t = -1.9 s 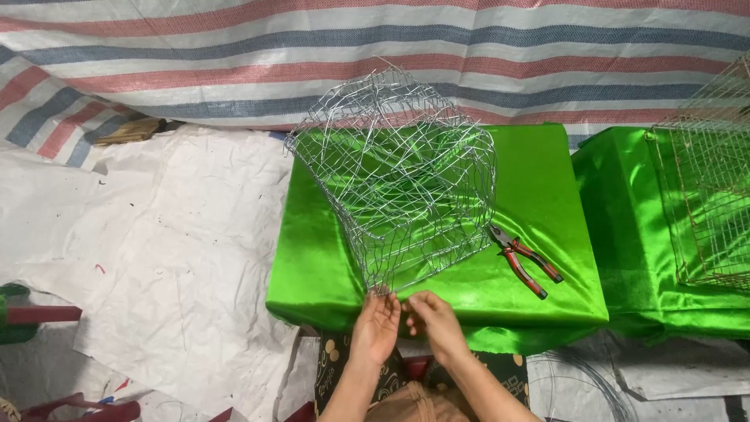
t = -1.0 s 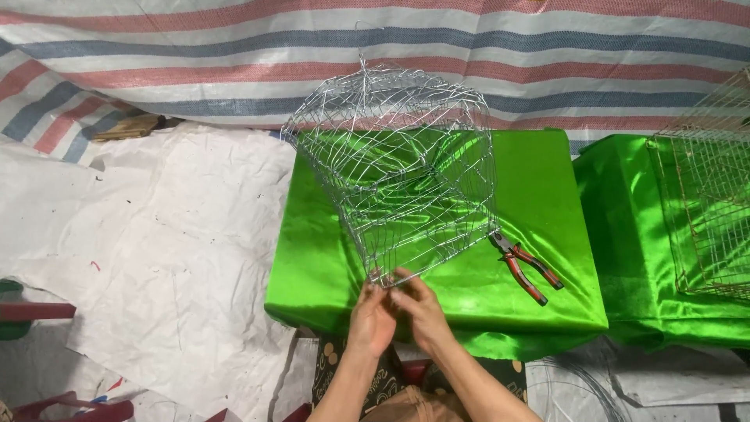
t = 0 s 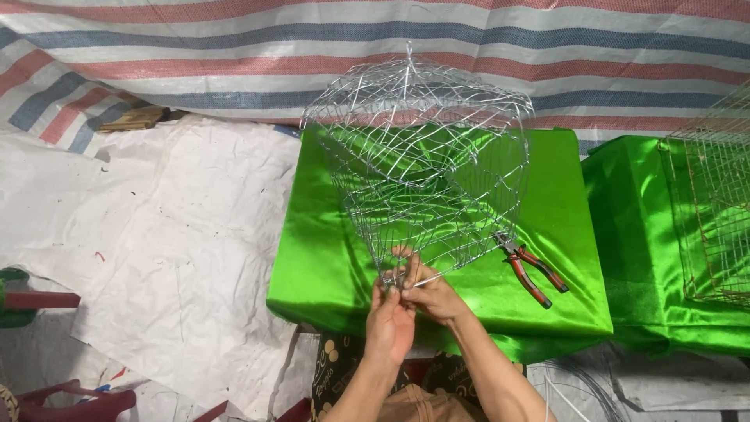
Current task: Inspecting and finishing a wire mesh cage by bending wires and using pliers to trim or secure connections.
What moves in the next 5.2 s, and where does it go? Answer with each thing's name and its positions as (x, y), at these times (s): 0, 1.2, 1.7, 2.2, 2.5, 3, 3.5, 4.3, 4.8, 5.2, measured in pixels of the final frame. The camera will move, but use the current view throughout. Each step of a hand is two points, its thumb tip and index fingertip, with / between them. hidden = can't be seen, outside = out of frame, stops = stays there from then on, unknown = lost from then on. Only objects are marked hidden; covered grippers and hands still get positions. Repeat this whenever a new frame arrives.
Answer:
silver wire mesh cage: (420, 164) (394, 181) (392, 180) (394, 181) (397, 183) (400, 184) (401, 184) stops
left hand: (396, 288)/(389, 275) (372, 300)/(363, 279) (410, 282)/(417, 276) (419, 289)/(412, 279) (419, 290)/(414, 282) (419, 293)/(417, 284) (419, 292)/(420, 286) (418, 291)/(414, 283) (418, 292)/(422, 279) (419, 292)/(422, 277)
right hand: (400, 293)/(407, 291) (443, 291)/(436, 278) (435, 293)/(433, 278) (431, 297)/(435, 290) (432, 296)/(434, 288) (428, 304)/(427, 287) (436, 303)/(429, 291) (445, 301)/(444, 292) stops

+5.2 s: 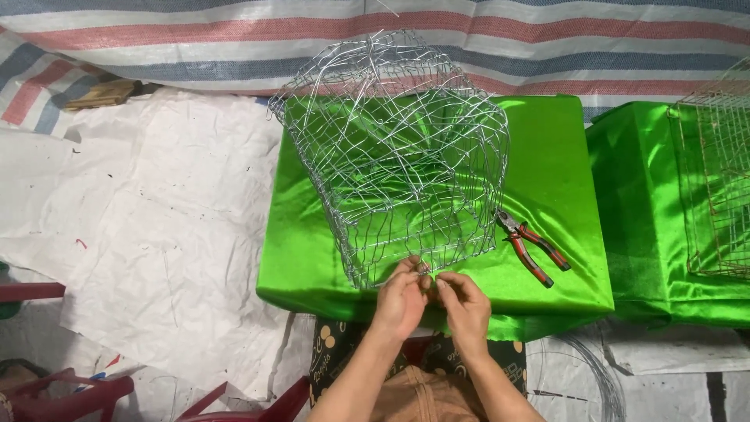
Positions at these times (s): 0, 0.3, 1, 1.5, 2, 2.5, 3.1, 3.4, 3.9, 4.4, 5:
silver wire mesh cage: (396, 156) (399, 159) (397, 160) (389, 181) (383, 184) (387, 183) (400, 182) stops
left hand: (417, 276)/(419, 260) (420, 279)/(421, 266) (416, 274)/(424, 264) (415, 298)/(419, 292) (425, 301)/(418, 269) (436, 290)/(432, 261) (395, 324)/(394, 313) (391, 347)/(390, 340) (420, 288)/(423, 280) (432, 296)/(422, 266) (440, 301)/(415, 268)
right hand: (440, 285)/(438, 275) (440, 286)/(437, 276) (455, 273)/(459, 261) (447, 285)/(445, 278) (453, 286)/(459, 275) (459, 274)/(484, 259) (464, 270)/(494, 260) (437, 292)/(448, 287) (417, 285)/(443, 274) (416, 292)/(432, 278) (416, 291)/(422, 283)

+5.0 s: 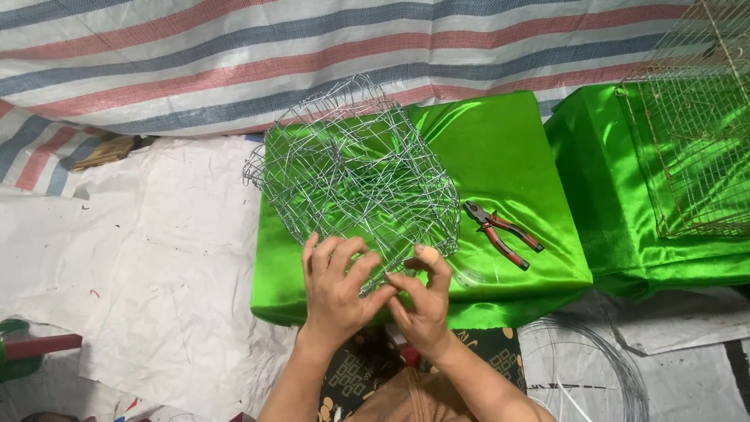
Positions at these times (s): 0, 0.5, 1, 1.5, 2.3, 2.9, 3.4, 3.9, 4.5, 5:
left hand: (399, 285)/(376, 260) (395, 281)/(382, 260) (400, 277)/(383, 258) (397, 278)/(384, 259) (393, 282)/(391, 255) (391, 284)/(388, 260) (391, 281)/(378, 255) (393, 287)/(385, 252) (393, 285)/(381, 250) (398, 283)/(385, 244)
right hand: (385, 283)/(388, 274) (404, 288)/(401, 282) (381, 293)/(375, 286) (387, 294)/(378, 290) (385, 291)/(400, 275) (403, 279)/(403, 266) (406, 275)/(404, 268) (390, 276)/(391, 249) (393, 255)/(392, 276) (416, 255)/(403, 248)

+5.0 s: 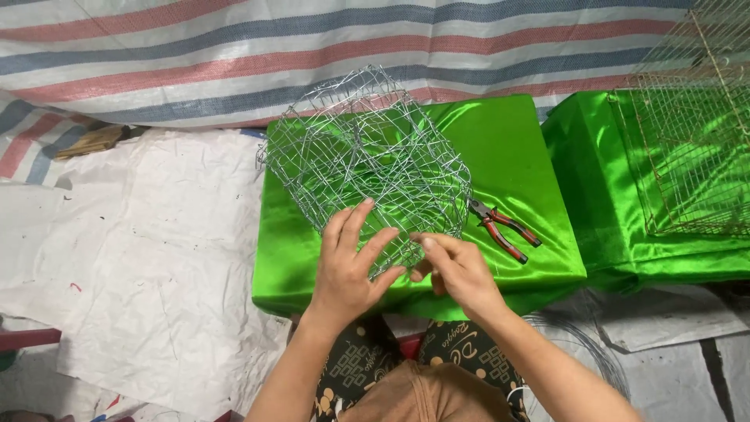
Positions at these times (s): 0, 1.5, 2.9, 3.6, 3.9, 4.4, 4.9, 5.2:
left hand: (408, 268)/(396, 229) (399, 274)/(401, 266) (395, 269)/(392, 265) (398, 280)/(396, 276) (397, 278)/(396, 269) (400, 287)/(401, 259) (410, 329)/(409, 306) (426, 334)/(426, 311)
right hand: (425, 241)/(410, 236) (430, 286)/(425, 280) (401, 275)/(396, 278) (403, 289)/(400, 277) (420, 294)/(412, 283) (434, 293)/(427, 283) (452, 269)/(457, 255) (440, 266)/(450, 254)

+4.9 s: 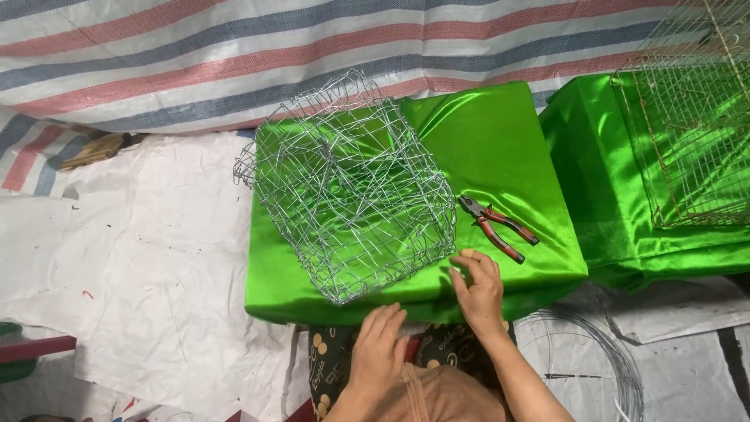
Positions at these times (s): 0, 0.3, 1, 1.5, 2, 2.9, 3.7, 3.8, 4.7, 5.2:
silver wire mesh cage: (349, 188) (349, 188) (339, 173) stops
left hand: (407, 336)/(404, 312) (423, 340)/(423, 318) (401, 270)/(409, 257) (402, 269)/(409, 255) (413, 276)/(408, 269) (414, 271)/(414, 270) (407, 271)/(399, 277) (407, 272)/(400, 277) (404, 275)/(402, 274) (409, 275)/(405, 264)
right hand: (450, 272)/(454, 258) (438, 269)/(447, 256) (436, 258)/(436, 254) (434, 275)/(431, 262) (431, 277)/(429, 261) (431, 280)/(429, 266) (440, 263)/(444, 247) (431, 263)/(438, 248) stops

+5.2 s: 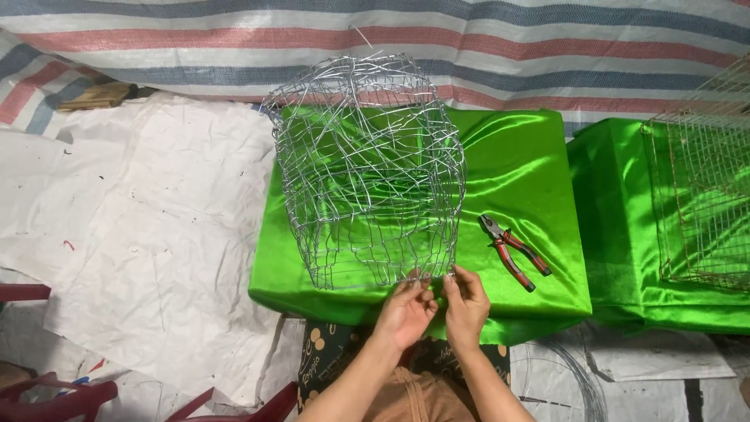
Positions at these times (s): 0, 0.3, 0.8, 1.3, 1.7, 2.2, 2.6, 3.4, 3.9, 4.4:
silver wire mesh cage: (369, 172) (370, 172) (367, 174) (365, 177) (366, 177) (367, 187) (366, 198) (369, 202) (389, 179) (384, 176)
left hand: (422, 285)/(419, 273) (424, 281)/(419, 267) (424, 278)/(426, 267) (424, 280)/(426, 263) (428, 276)/(425, 266) (432, 281)/(426, 268) (446, 306)/(448, 293) (430, 317)/(431, 292) (445, 275)/(460, 245) (451, 260)/(453, 248)
right hand: (447, 279)/(452, 268) (450, 277)/(455, 262) (440, 276)/(453, 258) (469, 252)/(468, 239) (459, 259)/(469, 241) (453, 273)/(464, 248) (452, 274)/(464, 251) (443, 284)/(446, 281) (443, 274)/(458, 259) (436, 263)/(450, 259)

